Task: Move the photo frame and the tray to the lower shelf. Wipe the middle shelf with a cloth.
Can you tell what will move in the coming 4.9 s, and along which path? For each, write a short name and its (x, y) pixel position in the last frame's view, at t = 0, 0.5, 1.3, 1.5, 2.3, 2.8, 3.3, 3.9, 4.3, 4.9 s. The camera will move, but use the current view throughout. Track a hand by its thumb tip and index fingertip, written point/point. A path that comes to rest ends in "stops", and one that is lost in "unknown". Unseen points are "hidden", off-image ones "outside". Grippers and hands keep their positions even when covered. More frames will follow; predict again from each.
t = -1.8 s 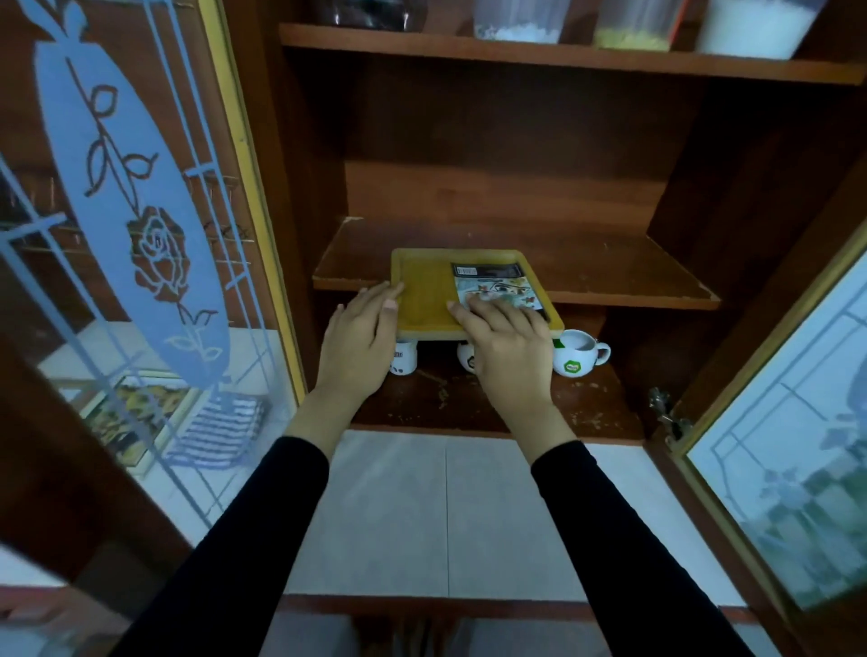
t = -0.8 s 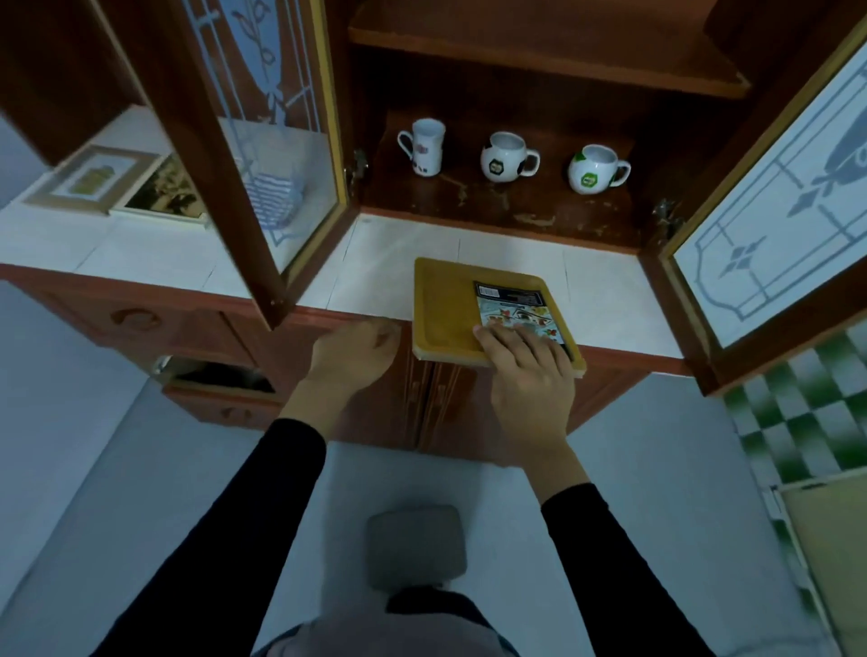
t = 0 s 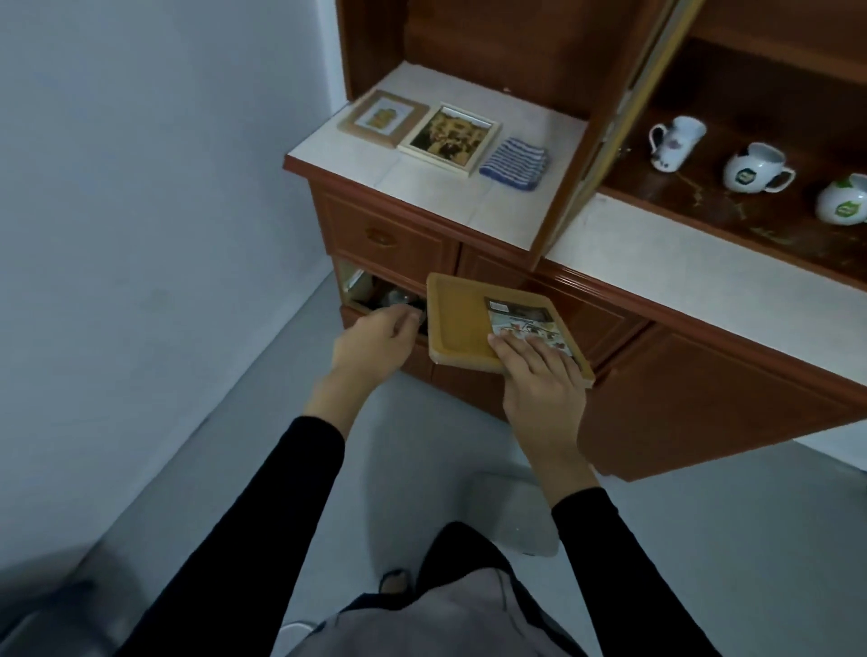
yellow plastic tray with label: (503, 329) (433, 230) (433, 131) (434, 127) (432, 136) (430, 137) (430, 133) stops
blue and white checked cloth: (515, 164) (515, 164) (515, 164) (515, 164) (515, 164) (515, 164) (515, 164) (517, 163) (520, 167) (505, 188)
left hand: (412, 312)/(420, 313) (356, 205)/(359, 198) (378, 95)/(381, 100) (376, 91)/(384, 96) (381, 103)/(392, 98) (390, 108)/(396, 102) (436, 112)/(443, 108) (465, 133)/(466, 122) (466, 133)/(466, 123) (455, 162)/(455, 146)
right hand: (516, 359)/(500, 336) (439, 247)/(423, 225) (430, 135)/(422, 115) (428, 129)/(421, 110) (408, 149)/(415, 134) (401, 137)/(414, 136) (467, 123)/(481, 123) (473, 170)/(513, 153) (498, 176)/(513, 153) (490, 200)/(498, 172)

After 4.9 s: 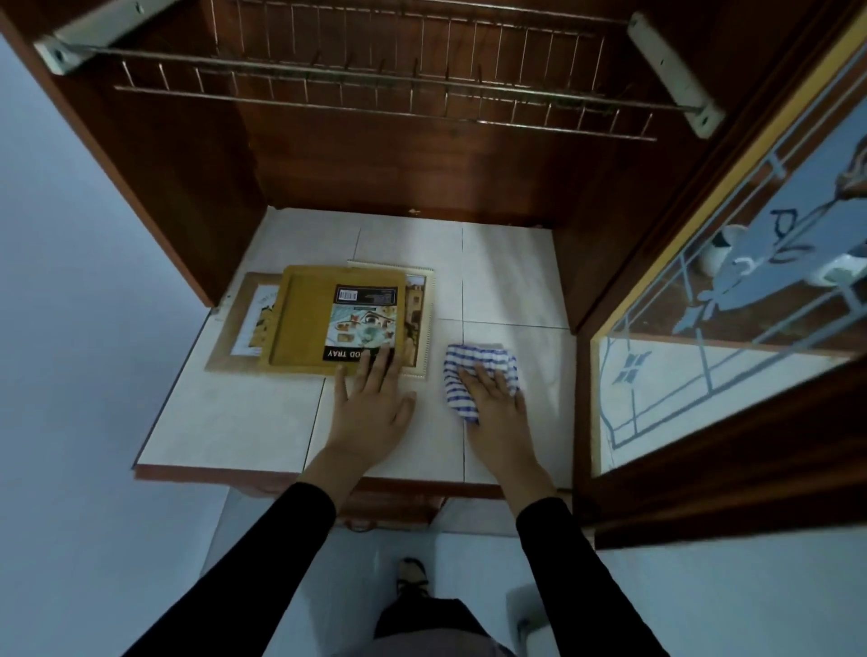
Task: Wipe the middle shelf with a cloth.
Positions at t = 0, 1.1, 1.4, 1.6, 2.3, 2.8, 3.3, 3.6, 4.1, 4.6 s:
blue and white checked cloth: (481, 379) outside outside outside outside outside outside outside outside outside
left hand: (411, 390)/(394, 348) outside outside outside outside outside (852, 139)/(820, 110) (851, 147)/(812, 117) (845, 146)/(818, 115) (864, 129)/(838, 106)
right hand: (469, 408)/(465, 363) outside outside outside outside outside outside outside outside outside

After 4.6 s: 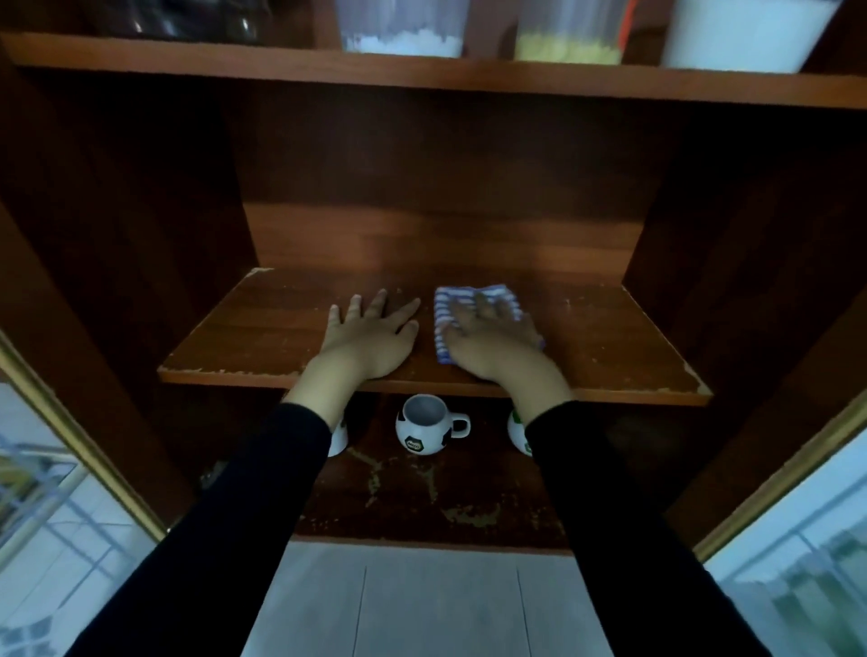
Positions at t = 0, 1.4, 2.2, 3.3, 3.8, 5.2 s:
blue and white checked cloth: (478, 318) (611, 333) (531, 313) (600, 316) (606, 315) (481, 310)
left hand: (415, 319)/(415, 294) (389, 325)/(386, 297) (384, 325)/(380, 296) (419, 390)/(407, 316) (419, 394)/(385, 308) (419, 393)/(385, 308)
right hand: (446, 320)/(452, 296) (586, 332)/(586, 308) (505, 315)/(507, 291) (572, 314)/(576, 294) (575, 317)/(579, 296) (455, 310)/(458, 285)

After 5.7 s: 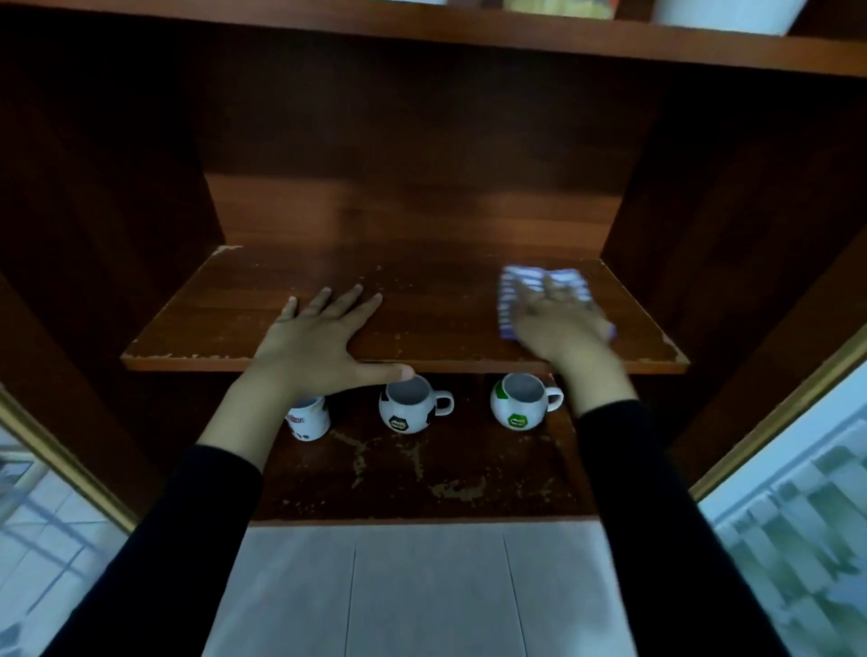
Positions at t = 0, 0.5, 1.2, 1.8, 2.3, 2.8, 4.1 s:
blue and white checked cloth: (546, 298) (600, 306) (486, 283) (492, 276) (564, 281) (419, 305) (346, 314)
left hand: (412, 372)/(384, 289) (408, 367)/(368, 295) (331, 366)/(291, 290) (332, 366)/(290, 289) stops
right hand: (514, 294)/(516, 269) (572, 307)/(579, 285) (466, 283)/(463, 259) (466, 277)/(471, 255) (534, 282)/(540, 262) (401, 309)/(388, 282) (353, 316)/(345, 289)

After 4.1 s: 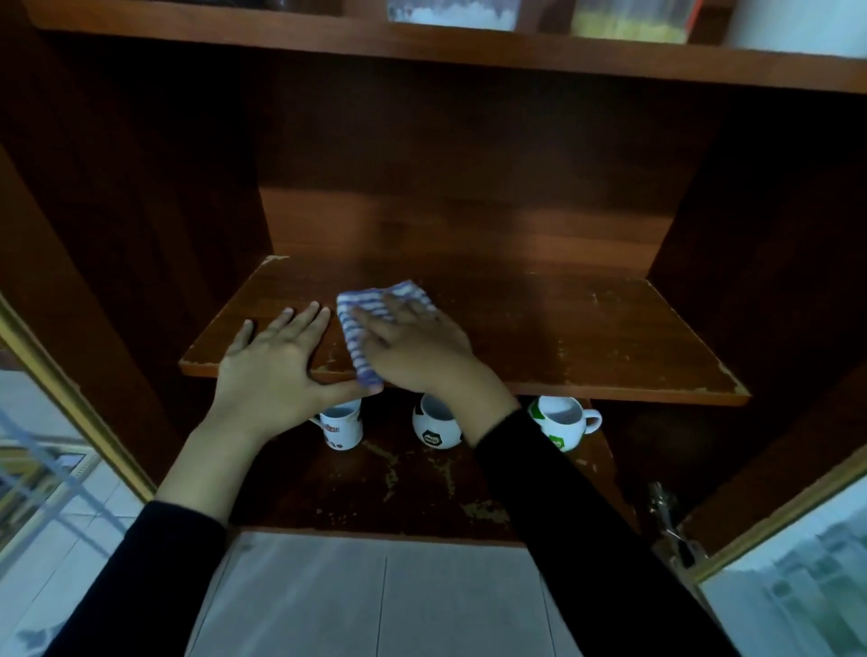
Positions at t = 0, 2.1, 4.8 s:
blue and white checked cloth: (386, 326) (653, 326) (395, 302)
left hand: (378, 382)/(330, 302) (443, 385)/(409, 306) (369, 377)/(315, 304)
right hand: (393, 329)/(385, 302) (623, 327)/(622, 303) (363, 307)/(353, 283)

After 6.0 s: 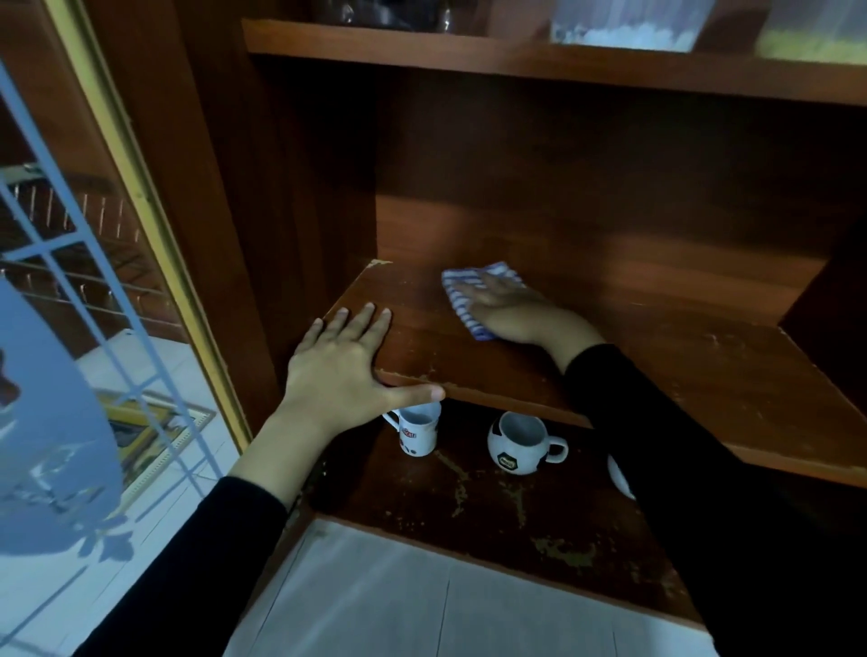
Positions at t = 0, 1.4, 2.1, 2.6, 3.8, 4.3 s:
blue and white checked cloth: (482, 297) (535, 355) (681, 368) (616, 370) (608, 377) hidden
left hand: (444, 389)/(389, 303) (469, 398)/(453, 316) (540, 415)/(511, 324) (540, 416)/(511, 326) (558, 422)/(532, 328) unknown
right hand: (465, 302)/(454, 279) (531, 366)/(510, 332) (658, 368)/(645, 336) (601, 374)/(585, 339) (590, 375)/(575, 340) unknown

